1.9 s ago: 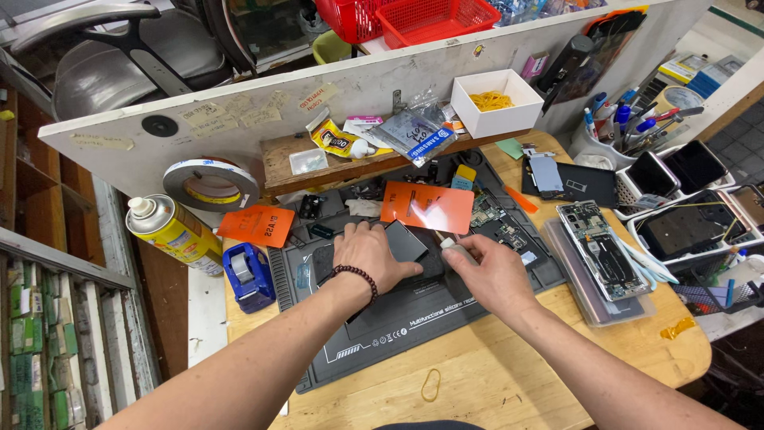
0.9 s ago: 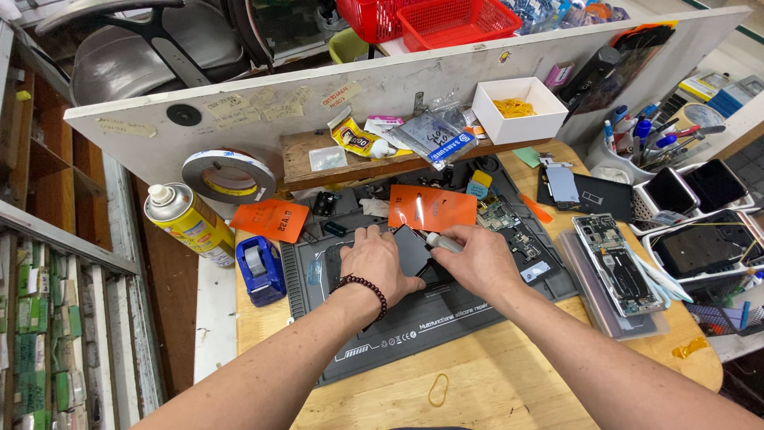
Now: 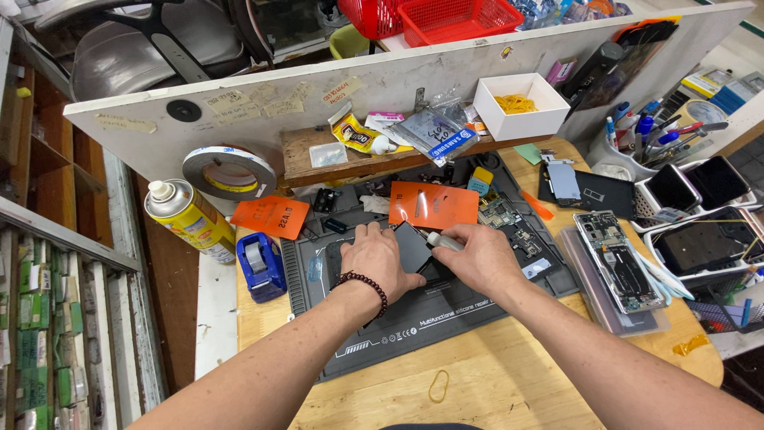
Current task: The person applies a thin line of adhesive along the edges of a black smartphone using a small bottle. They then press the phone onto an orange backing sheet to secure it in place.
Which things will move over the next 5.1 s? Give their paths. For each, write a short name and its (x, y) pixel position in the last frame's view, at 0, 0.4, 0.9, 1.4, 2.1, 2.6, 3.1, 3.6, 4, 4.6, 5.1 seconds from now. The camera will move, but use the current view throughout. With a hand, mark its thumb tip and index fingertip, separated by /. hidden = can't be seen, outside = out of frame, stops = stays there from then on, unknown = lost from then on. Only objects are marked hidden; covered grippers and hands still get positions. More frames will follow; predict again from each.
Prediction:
small clear bottle with white cap: (446, 244) (450, 245) (455, 251) (468, 261) (533, 228) (521, 169) (509, 171) stops
small dark plastic pry strip: (334, 226) (334, 226) (334, 226) (334, 226) (334, 226) (334, 226) (336, 230) (392, 229) (443, 235) (433, 235) (433, 235)
left hand: (423, 286)/(386, 246) (423, 286)/(386, 245) (422, 285)/(386, 245) (422, 284)/(386, 245) (421, 284)/(384, 242) (422, 285)/(382, 237) (334, 241)/(334, 227) (388, 219)/(383, 219) (419, 262)/(393, 232) (422, 288)/(389, 244) (422, 288)/(388, 244)
right hand: (437, 252)/(443, 240) (439, 255)/(446, 244) (444, 260)/(451, 248) (456, 271)/(462, 257) (526, 223)/(525, 218) (516, 175)/(523, 168) (533, 194)/(549, 164) (463, 230)/(460, 221) (449, 240)/(453, 236) (440, 242)/(446, 244) (439, 242)/(446, 245)

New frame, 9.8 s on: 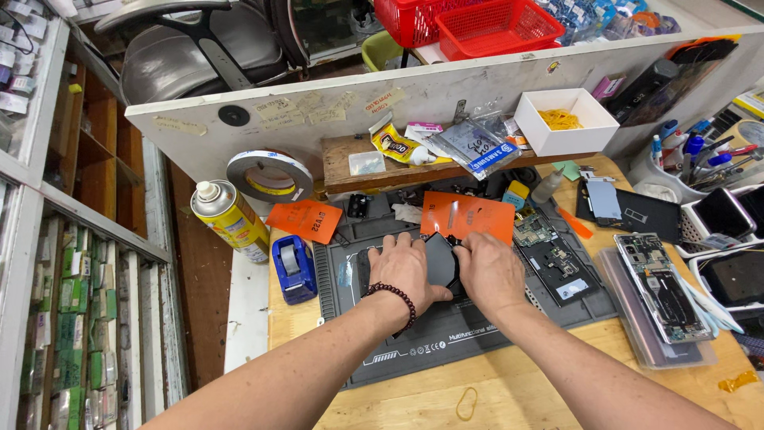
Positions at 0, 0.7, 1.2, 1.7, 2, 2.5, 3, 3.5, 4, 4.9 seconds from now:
small dark plastic pry strip: (455, 241) (456, 240) (453, 240) (457, 241) (455, 240) (454, 241) (453, 238) (453, 241) (456, 225) (403, 220)
left hand: (449, 299)/(419, 256) (447, 300)/(416, 256) (448, 300)/(417, 260) (449, 299)/(417, 256) (449, 299)/(419, 257) (449, 295)/(416, 256) (449, 295)/(419, 257) (448, 295)/(418, 258) (443, 283)/(409, 235) (335, 275)/(342, 258)
right hand: (456, 248)/(467, 250) (457, 249)/(464, 249) (455, 245)/(462, 248) (457, 253)/(470, 246) (457, 248)/(464, 246) (458, 247)/(466, 247) (456, 246)/(465, 244) (457, 248)/(464, 243) (461, 236)/(472, 226) (448, 236)/(448, 227)

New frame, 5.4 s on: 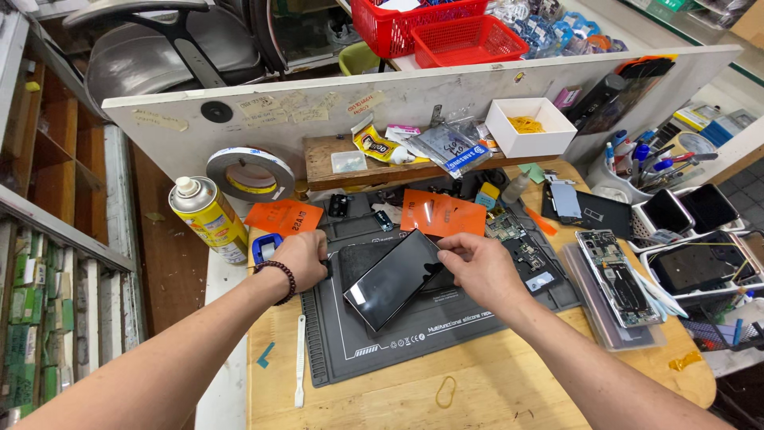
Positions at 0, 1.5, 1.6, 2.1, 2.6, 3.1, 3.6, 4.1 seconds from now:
thin bluish plastic pry strip: (327, 266) (440, 245) (440, 245) (439, 246) (433, 243) (430, 244) (423, 242) (430, 237)
left hand: (318, 270)/(317, 260) (427, 295)/(399, 248) (426, 295)/(398, 248) (427, 294)/(399, 251) (425, 294)/(396, 252) (418, 297)/(392, 250) (414, 297)/(389, 248) (423, 294)/(395, 248)
right hand: (442, 256)/(440, 248) (445, 252)/(451, 254) (445, 251)/(451, 252) (442, 254)/(449, 254) (434, 249)/(443, 247) (432, 254)/(441, 254) (422, 248)/(429, 248) (430, 247)/(439, 247)

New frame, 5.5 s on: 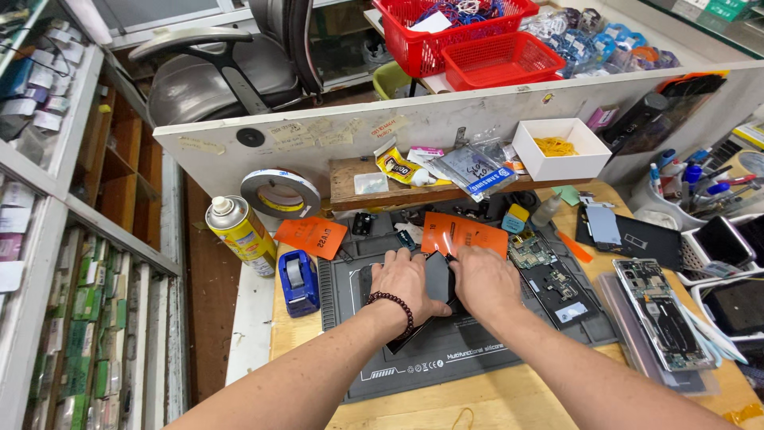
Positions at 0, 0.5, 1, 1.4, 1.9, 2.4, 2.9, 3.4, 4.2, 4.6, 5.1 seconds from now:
right hand: (452, 263)/(460, 260) (450, 262)/(460, 262) (461, 266)/(471, 268) (464, 267)/(477, 267) (467, 271)/(478, 273) (462, 271)/(474, 270) (461, 268)/(473, 268) (457, 268)/(468, 271) (452, 263)/(464, 265) stops

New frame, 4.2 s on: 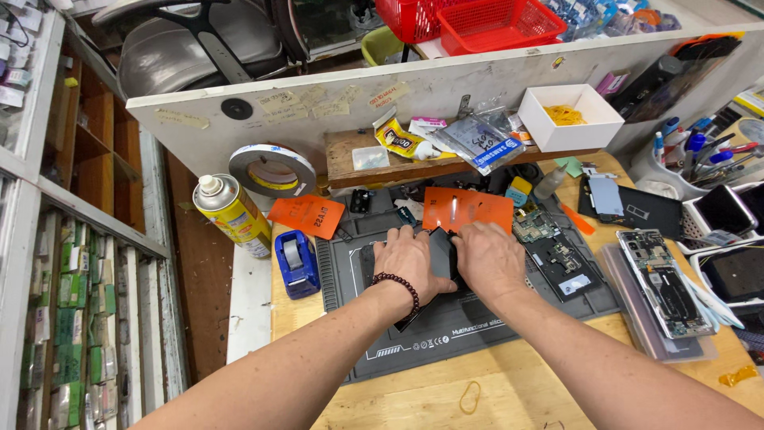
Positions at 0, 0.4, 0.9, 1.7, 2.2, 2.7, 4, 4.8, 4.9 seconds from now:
small clear bottle with white cap: (549, 183) (549, 183) (549, 183) (550, 183) (563, 204) (483, 256) (565, 224) (548, 185) (548, 185)
right hand: (453, 239)/(465, 240) (454, 239)/(464, 237) (452, 238)/(465, 239) (545, 205)/(574, 186) (549, 210)/(569, 205) (474, 263)/(489, 253) (556, 220)/(572, 214) (559, 195)/(570, 182) (536, 212)/(538, 210)

